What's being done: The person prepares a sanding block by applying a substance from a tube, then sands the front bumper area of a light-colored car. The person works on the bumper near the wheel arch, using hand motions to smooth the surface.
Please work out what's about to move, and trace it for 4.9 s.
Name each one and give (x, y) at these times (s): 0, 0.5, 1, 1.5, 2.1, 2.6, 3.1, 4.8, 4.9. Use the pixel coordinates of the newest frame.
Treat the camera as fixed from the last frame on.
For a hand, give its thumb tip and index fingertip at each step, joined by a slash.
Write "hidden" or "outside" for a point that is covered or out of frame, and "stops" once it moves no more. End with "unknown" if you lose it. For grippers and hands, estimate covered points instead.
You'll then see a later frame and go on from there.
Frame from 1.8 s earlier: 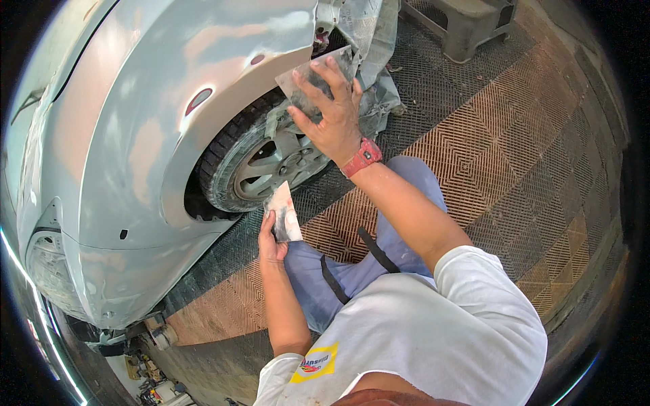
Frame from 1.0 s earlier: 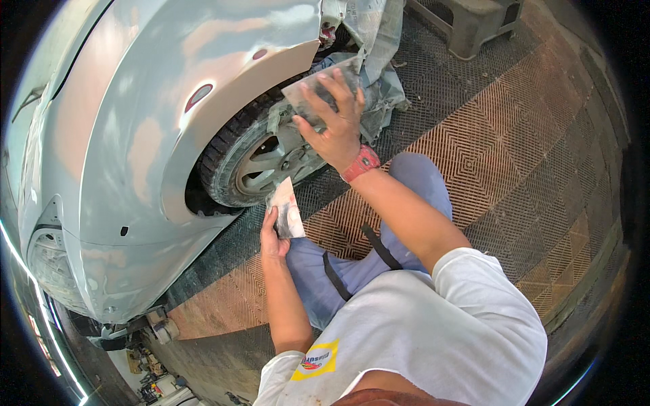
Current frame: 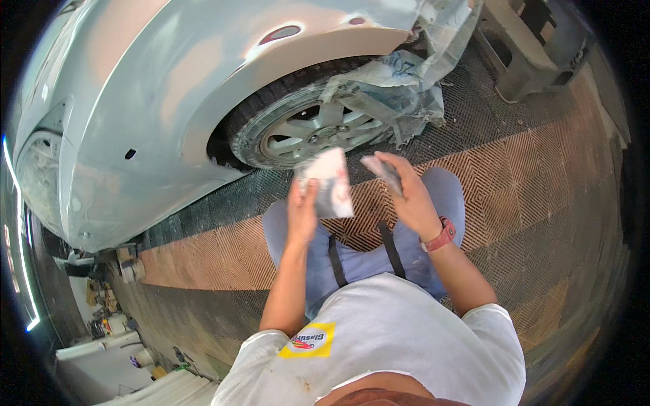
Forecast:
metal putty spreader with pink filler: (383, 174) (341, 213) (353, 182) (328, 102) (314, 74) (304, 68) (355, 73) (328, 63) (331, 69)
metal putty spreader with pink filler and red smear: (326, 184) (317, 170) (304, 162) (314, 184) stops
left hand: (313, 179)/(311, 166) (304, 171)/(306, 160) (291, 166)/(286, 153) (304, 178)/(312, 170) (302, 178)/(311, 170) (302, 179)/(311, 171) stops
right hand: (388, 185)/(379, 153) (363, 226)/(330, 216) (365, 203)/(329, 194) (307, 131)/(310, 86) (292, 105)/(276, 70) (278, 104)/(262, 72) (324, 96)/(321, 61) (297, 94)/(290, 60) (303, 99)/(296, 69)

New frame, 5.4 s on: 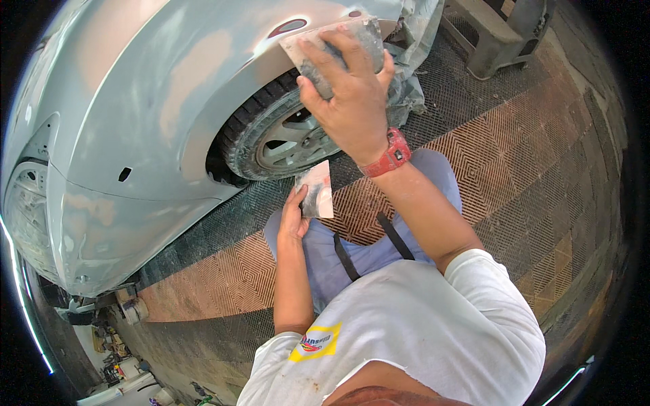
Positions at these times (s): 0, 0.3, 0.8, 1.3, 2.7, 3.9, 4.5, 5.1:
metal putty spreader with pink filler: (333, 55) (326, 75) (366, 47) (371, 67) (371, 63) (404, 58) (362, 62) (436, 69)
right hand: (306, 85)/(301, 48) (305, 105)/(296, 77) (338, 69)/(342, 36) (340, 88)/(349, 55) (342, 80)/(352, 51) (378, 67)/(393, 41) (336, 83)/(344, 51) (463, 74)/(443, 52)

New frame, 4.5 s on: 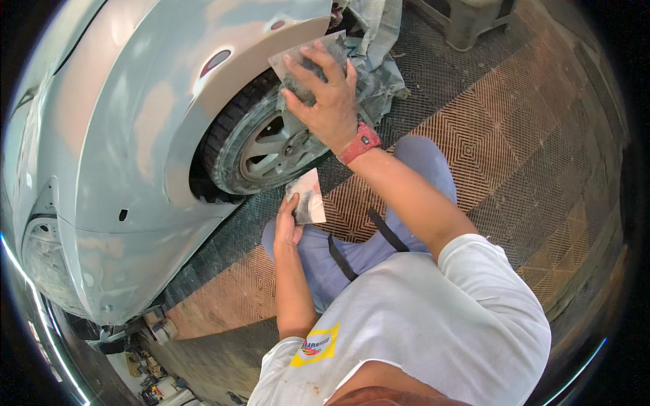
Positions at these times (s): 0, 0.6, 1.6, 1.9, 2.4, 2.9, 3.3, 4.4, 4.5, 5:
metal putty spreader with pink filler: (310, 67) (387, 55) (351, 134) (377, 149) (344, 192) (381, 121) (374, 32) (279, 33) (263, 40) (208, 172)
metal putty spreader with pink filler and red smear: (306, 197) (307, 196) (318, 194) (312, 190) (291, 190) (288, 197) (277, 216) stops
left hand: (295, 194)/(299, 186) (296, 193)/(299, 186) (303, 186)/(307, 174) (302, 185)/(303, 170) (278, 192)/(275, 181) (274, 199)/(276, 187) (265, 219)/(269, 209) stops
right hand: (289, 95)/(287, 62) (416, 53)/(394, 34) (366, 135)/(356, 116) (383, 164)/(371, 133) (358, 215)/(326, 217) (383, 128)/(373, 106) (374, 58)/(360, 33) (305, 59)/(273, 51) (288, 65)/(258, 59) (250, 197)/(214, 201)

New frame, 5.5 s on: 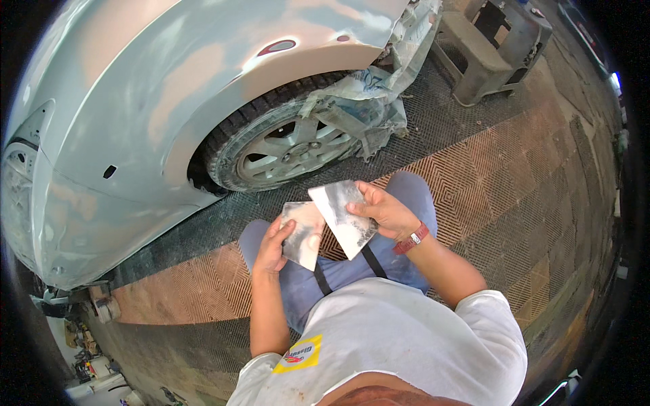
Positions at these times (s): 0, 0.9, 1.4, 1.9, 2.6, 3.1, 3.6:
metal putty spreader with pink filler: (344, 215) (314, 214) (369, 160) (330, 174) (338, 153) (308, 189) (320, 7)
metal putty spreader with pink filler and red smear: (302, 233) (288, 188) (280, 192) (317, 209) (239, 189) (233, 183) (260, 211)
left hand: (288, 220)/(293, 209) (282, 196)/(283, 182) (264, 192)/(268, 180) (297, 208)/(306, 194) (219, 200)/(220, 182) (219, 193)/(217, 178) (250, 212)/(256, 201)
right hand: (348, 208)/(341, 192) (331, 236)/(303, 232) (370, 173)/(374, 148) (333, 182)/(332, 170) (346, 168)/(336, 134) (330, 209)/(284, 208) (342, 32)/outside

